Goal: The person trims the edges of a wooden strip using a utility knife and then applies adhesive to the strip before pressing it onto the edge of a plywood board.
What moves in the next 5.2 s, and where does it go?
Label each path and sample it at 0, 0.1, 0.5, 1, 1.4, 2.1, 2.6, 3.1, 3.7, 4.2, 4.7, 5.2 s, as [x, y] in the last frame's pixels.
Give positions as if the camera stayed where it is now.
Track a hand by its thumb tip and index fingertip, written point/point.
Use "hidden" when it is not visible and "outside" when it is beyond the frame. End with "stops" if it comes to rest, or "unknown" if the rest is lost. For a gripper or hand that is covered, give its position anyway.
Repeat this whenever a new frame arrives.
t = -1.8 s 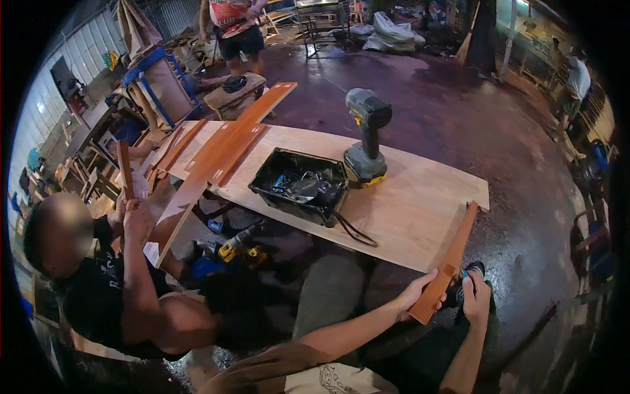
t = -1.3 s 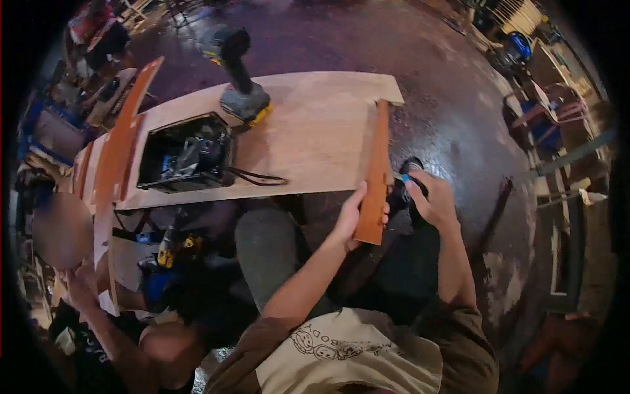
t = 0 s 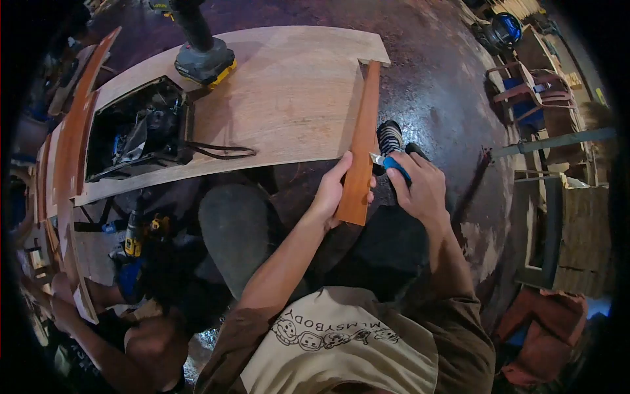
blue utility knife: [392, 164] [395, 162] [414, 168] [417, 164] [419, 160] [394, 158] [391, 162] [389, 161] [389, 161] [389, 157] [389, 152] [402, 128]
right hand: [394, 167]/[396, 153] [397, 165]/[398, 153] [396, 163]/[397, 163] [396, 165]/[395, 162] [395, 161]/[394, 155] [394, 162]/[396, 149] [393, 165]/[395, 154] [392, 165]/[394, 154] [390, 164]/[392, 153] [388, 159]/[391, 149] [388, 156]/[392, 145] [400, 134]/[403, 125]

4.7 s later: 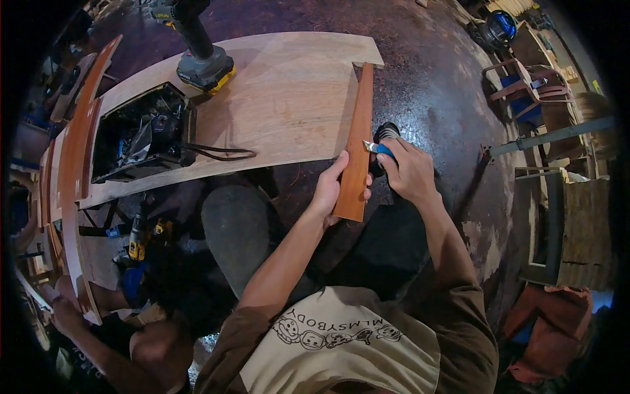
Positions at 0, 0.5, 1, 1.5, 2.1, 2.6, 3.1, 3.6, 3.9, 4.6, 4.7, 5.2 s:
reddish-brown wooden strip: [359, 140] [362, 146] [359, 146] [361, 146] [361, 147] [361, 146] [361, 145] [360, 149] stops
blue utility knife: [383, 150] [395, 127] [389, 158] [389, 156] [389, 154] [388, 151] [387, 148] [401, 131] [389, 153] [387, 147] [387, 145] [395, 128]
right hand: [383, 153]/[386, 143] [394, 132]/[396, 123] [389, 160]/[390, 149] [390, 158]/[391, 148] [390, 156]/[390, 144] [387, 155]/[389, 144] [386, 151]/[389, 141] [401, 131]/[402, 123] [388, 154]/[389, 145] [387, 149]/[389, 141] [386, 148]/[389, 139] [395, 130]/[397, 121]

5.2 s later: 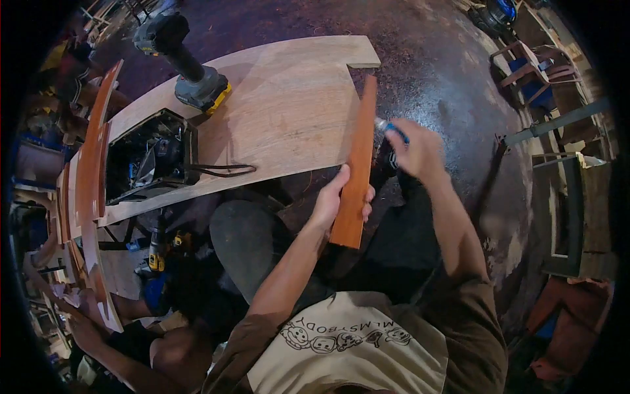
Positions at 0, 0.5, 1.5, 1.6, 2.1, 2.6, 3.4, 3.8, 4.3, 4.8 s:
blue utility knife: [393, 129] [387, 154] [389, 142] [398, 135] [392, 134] [393, 137] [393, 136] [437, 135] [433, 134] [397, 140]
right hand: [393, 131]/[395, 122] [387, 156]/[387, 145] [389, 143]/[392, 135] [390, 139]/[392, 134] [368, 135]/[374, 138] [370, 139]/[376, 140] [373, 139]/[380, 148] [433, 112]/[431, 121] [420, 131]/[422, 129] [374, 137]/[382, 144]

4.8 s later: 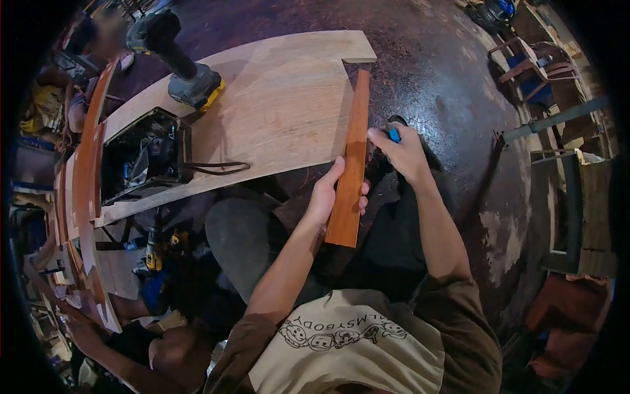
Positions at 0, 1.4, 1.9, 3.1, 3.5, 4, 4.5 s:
blue utility knife: [394, 135] [383, 146] [381, 143] [382, 140] [381, 138] [381, 135] [381, 128]
right hand: [370, 132]/[378, 139] [381, 149]/[383, 140] [380, 146]/[384, 137] [379, 142]/[383, 135] [379, 141]/[382, 132] [379, 137]/[382, 129] [379, 130]/[381, 122]

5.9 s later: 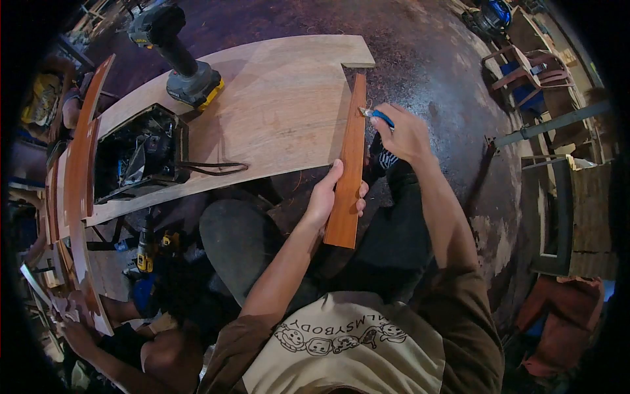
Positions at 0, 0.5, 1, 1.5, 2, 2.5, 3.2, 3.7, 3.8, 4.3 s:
blue utility knife: [379, 115] [380, 107] [398, 89] [409, 131] [398, 128] [405, 132] [384, 105] stops
left hand: [336, 156]/[360, 170] [337, 155]/[365, 163] [337, 160]/[366, 167] [339, 160]/[368, 166] [335, 163]/[363, 166] [337, 165]/[364, 168] [336, 163]/[359, 186] [336, 164]/[364, 170] stops
right hand: [378, 117]/[379, 110] [376, 108]/[378, 102] [397, 88]/[399, 87] [391, 93]/[391, 100] [385, 88]/[378, 91] [393, 89]/[388, 82] [364, 94]/[367, 99] [368, 98]/[369, 106] [369, 99]/[371, 106] [367, 99]/[374, 111]

